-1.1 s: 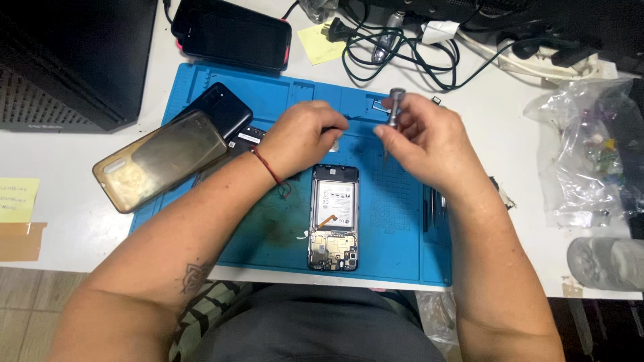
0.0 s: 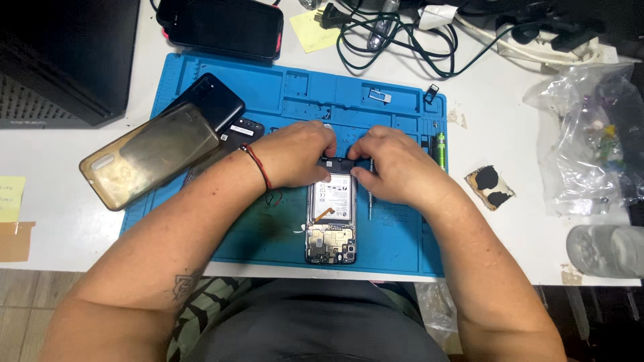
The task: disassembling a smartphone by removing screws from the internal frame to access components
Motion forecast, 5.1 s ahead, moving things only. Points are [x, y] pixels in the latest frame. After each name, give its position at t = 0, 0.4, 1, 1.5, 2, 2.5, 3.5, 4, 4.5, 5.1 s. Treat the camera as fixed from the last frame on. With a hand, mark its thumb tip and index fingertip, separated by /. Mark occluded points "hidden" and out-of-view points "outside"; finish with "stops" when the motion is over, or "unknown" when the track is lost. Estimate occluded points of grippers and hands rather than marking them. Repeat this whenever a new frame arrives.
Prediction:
left hand: [328, 174]/[329, 158] [328, 177]/[328, 162] [329, 175]/[332, 159] [323, 171]/[325, 158] [321, 172]/[319, 160] [315, 166]/[310, 157] [324, 165]/[324, 157] [324, 172]/[322, 159] [328, 168]/[324, 163] [325, 166]/[326, 163]
right hand: [356, 170]/[352, 158] [356, 175]/[354, 165] [366, 172]/[348, 143] [355, 173]/[341, 146] [350, 175]/[341, 145] [351, 174]/[343, 151] [356, 172]/[345, 155] [355, 173]/[349, 167] [354, 176]/[353, 175] [360, 174]/[355, 173]

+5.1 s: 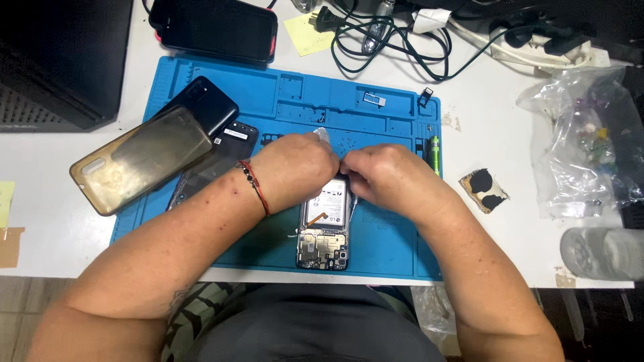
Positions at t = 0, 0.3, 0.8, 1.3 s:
small black plastic phone speaker cover: [340, 172] [346, 173] [334, 146] [280, 197]
left hand: [319, 168]/[320, 165] [318, 162]/[319, 164] [318, 146]/[318, 148] [270, 215]/[285, 194]
right hand: [355, 175]/[349, 175] [347, 178]/[346, 170] [345, 147]/[341, 140] [350, 162]/[348, 149]

